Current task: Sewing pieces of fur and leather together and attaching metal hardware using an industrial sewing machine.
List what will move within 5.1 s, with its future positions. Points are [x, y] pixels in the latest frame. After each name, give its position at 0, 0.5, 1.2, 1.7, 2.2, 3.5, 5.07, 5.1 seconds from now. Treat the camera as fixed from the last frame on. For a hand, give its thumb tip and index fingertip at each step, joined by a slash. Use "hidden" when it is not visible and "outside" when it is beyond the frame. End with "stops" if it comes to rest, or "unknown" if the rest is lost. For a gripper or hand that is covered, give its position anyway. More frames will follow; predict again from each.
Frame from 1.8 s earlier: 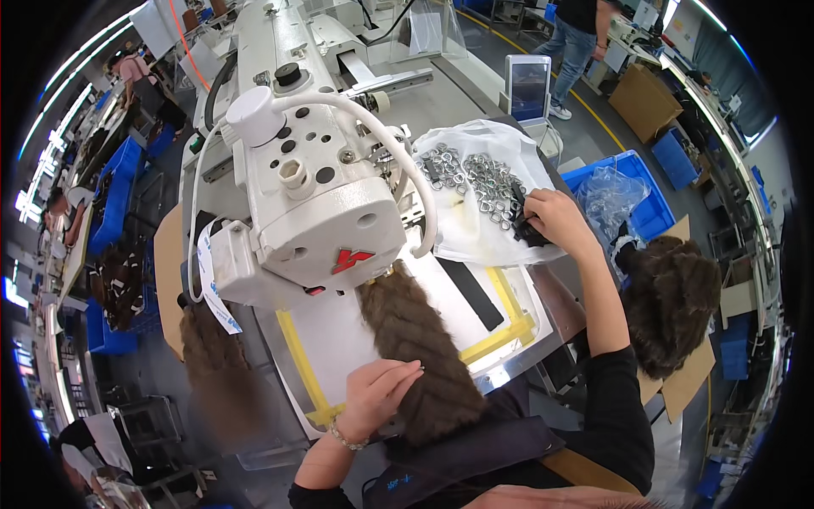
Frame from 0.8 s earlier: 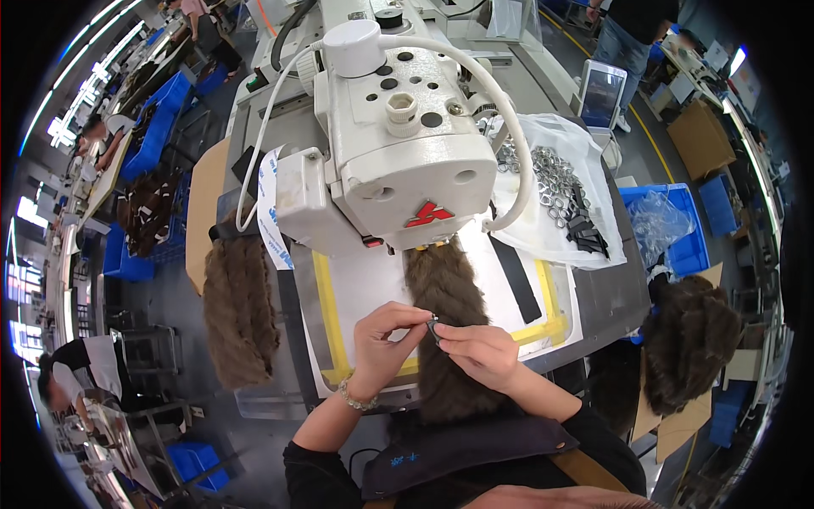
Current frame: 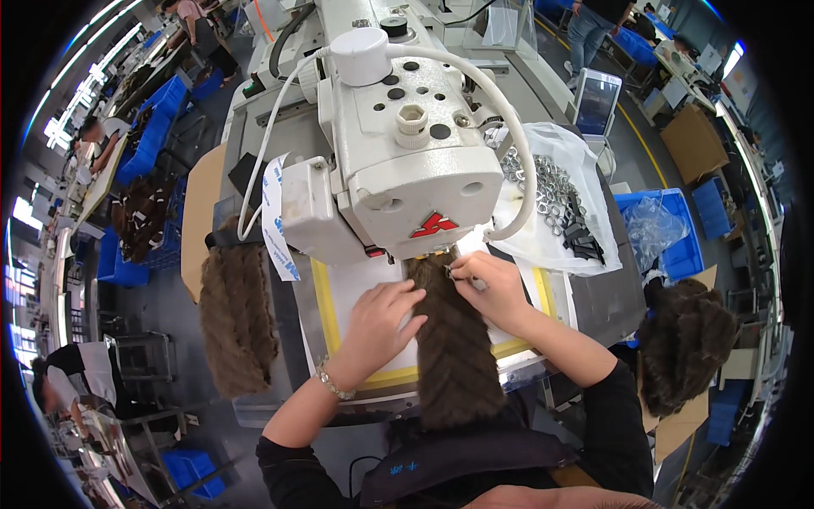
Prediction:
brown fur panel with black strap: [454, 338] [456, 340] [459, 347] [461, 348] [460, 346] [457, 353] stops
metal D-ring with black leather tab: [452, 271] [436, 259] [445, 259] [438, 261] hidden hidden hidden hidden
left hand: [423, 320]/[422, 294] [435, 297]/[417, 248] [439, 290]/[428, 253] [434, 300]/[428, 262] [435, 289]/[425, 249] [428, 290]/[427, 255] stops
right hand: [458, 280]/[461, 275] [446, 269]/[441, 262] [455, 268]/[452, 260] [446, 264]/[443, 257] [444, 274]/[443, 265] [447, 275]/[439, 266] [451, 300]/[438, 264] [450, 300]/[438, 263]

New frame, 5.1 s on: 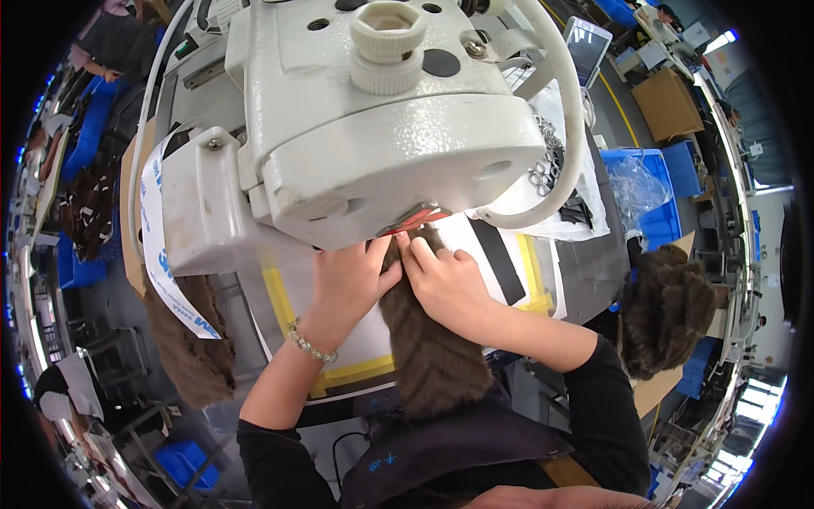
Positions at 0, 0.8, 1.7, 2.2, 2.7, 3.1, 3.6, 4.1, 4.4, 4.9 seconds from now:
brown fur panel with black strap: [432, 336] [432, 338] [426, 334] [427, 336] [425, 325] [425, 351] [429, 353] [426, 361] [421, 362] [419, 361]
metal D-ring with black leather tab: hidden hidden hidden hidden [399, 230] [399, 303] [409, 336] [412, 342] [404, 340] [406, 339]
left hand: [392, 256]/[389, 225] [390, 254]/[383, 237] [375, 259]/[368, 223] [375, 270]/[371, 232] [359, 273]/[352, 233] [422, 373]/[421, 332] [425, 383]/[406, 310] [430, 356]/[399, 296] [398, 323]/[382, 292] [384, 316]/[380, 299]
right hand: [422, 273]/[405, 232] [414, 271]/[406, 229] [409, 264]/[402, 219] [411, 272]/[400, 224] [426, 298]/[413, 235] [470, 316]/[445, 290] [430, 338]/[442, 322] [417, 322]/[416, 321] [409, 315]/[409, 316] [412, 309]/[407, 319]

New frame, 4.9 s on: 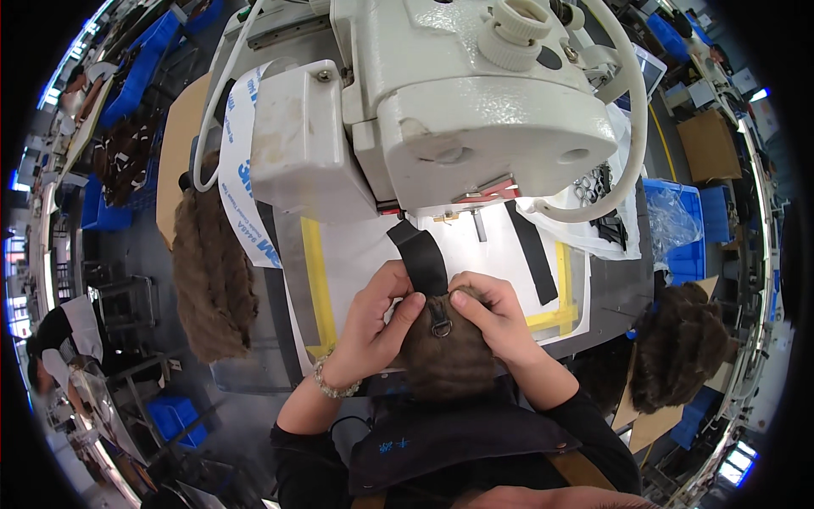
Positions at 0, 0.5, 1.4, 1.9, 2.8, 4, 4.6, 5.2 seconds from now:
brown fur panel with black strap: [446, 347] [446, 345] [444, 344] [423, 356] [672, 330] [684, 347] stops
metal D-ring with black leather tab: [440, 322] [440, 317] [447, 356] [450, 376] hidden hidden hidden hidden
black strap: [533, 255] [533, 255] [533, 255] [533, 255] [533, 255] [513, 233] stops
left hand: [420, 297]/[419, 279] [417, 293]/[415, 277] [421, 331]/[425, 318] [398, 283]/[400, 278] [413, 283]/[425, 250] [512, 292]/[529, 257] [514, 289]/[532, 234] [507, 266]/[517, 242]
right hand: [449, 295]/[441, 304] [448, 292]/[443, 299] [468, 332]/[475, 336] [444, 367]/[440, 342] [731, 353]/[734, 349] [548, 285]/[546, 274] [535, 278]/[538, 273] [521, 261]/[528, 250]

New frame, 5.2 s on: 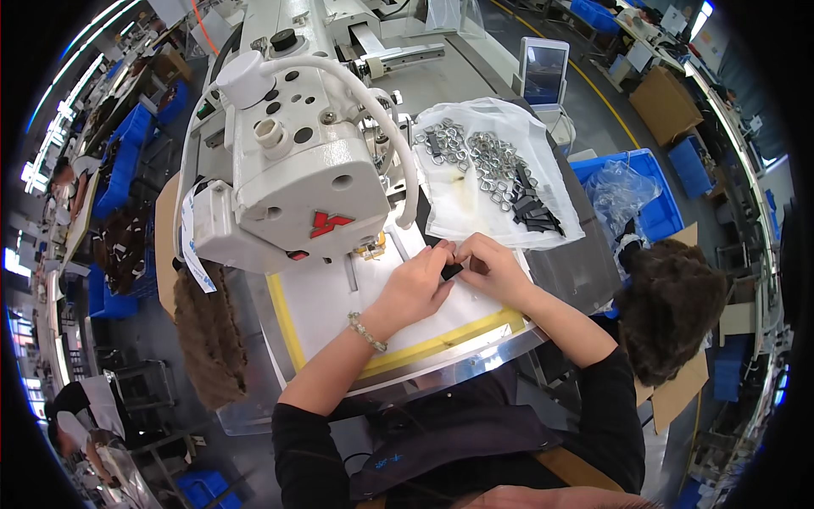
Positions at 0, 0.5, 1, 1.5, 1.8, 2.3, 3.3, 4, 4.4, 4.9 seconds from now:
black strap: [440, 248] [437, 248] [437, 249] [437, 252] [437, 248] [436, 248] [438, 247] [395, 252] [402, 260] [397, 282]
left hand: [449, 284]/[448, 260] [450, 288]/[438, 276] [443, 273]/[439, 264] [444, 261]/[436, 248] [440, 266]/[440, 267] [443, 270]/[444, 266] [450, 270]/[450, 261] [381, 290]/[390, 283] [399, 311]/[409, 300] [406, 325]/[416, 317]
right hand: [460, 276]/[460, 264] [464, 278]/[460, 274] [460, 281]/[466, 255] [453, 257]/[449, 242] [456, 264]/[454, 258] [456, 267]/[452, 261] [469, 279]/[465, 270] [465, 287]/[456, 279] [434, 293]/[414, 272] [423, 294]/[397, 277]

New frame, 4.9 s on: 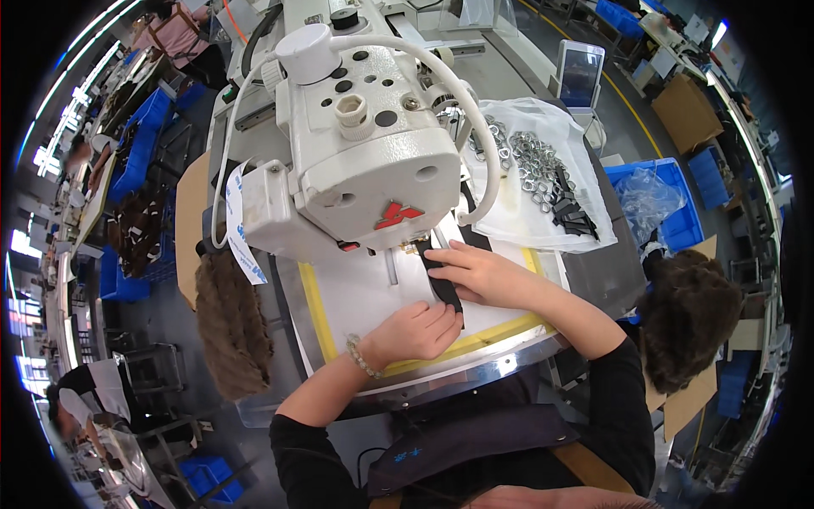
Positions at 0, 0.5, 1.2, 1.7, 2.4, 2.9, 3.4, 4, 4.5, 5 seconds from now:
black strap: [439, 277] [431, 267] [417, 254] [418, 250] stops
left hand: [442, 321]/[453, 313] [437, 319]/[447, 309] [426, 291]/[429, 272] [424, 287]/[429, 264] [425, 286]/[426, 265] unknown

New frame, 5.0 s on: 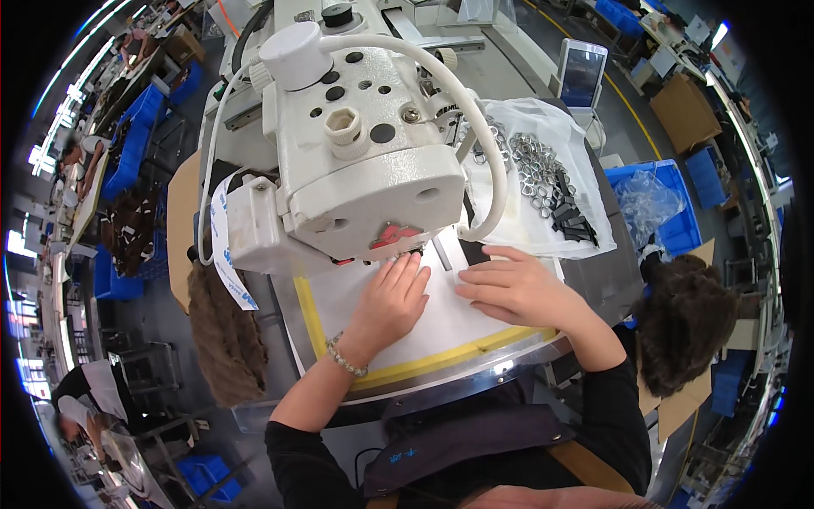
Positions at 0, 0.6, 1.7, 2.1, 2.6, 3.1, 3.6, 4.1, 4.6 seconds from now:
fur bundle tied with white strip: hidden hidden hidden [637, 234] [656, 237] [724, 195] [784, 246] [761, 264] [739, 243]
left hand: [423, 297]/[425, 269] [422, 299]/[424, 271] [400, 349]/[420, 331] [376, 334]/[401, 323] [370, 324]/[400, 316] [377, 350]/[388, 337] [371, 374]/[382, 357] [378, 374]/[397, 363] [403, 381]/[417, 370]
right hand: [479, 301]/[466, 289] [617, 235]/[615, 221] [660, 229]/[663, 226] [638, 253]/[645, 251] [655, 247]/[658, 250] [730, 201]/[739, 206] unknown

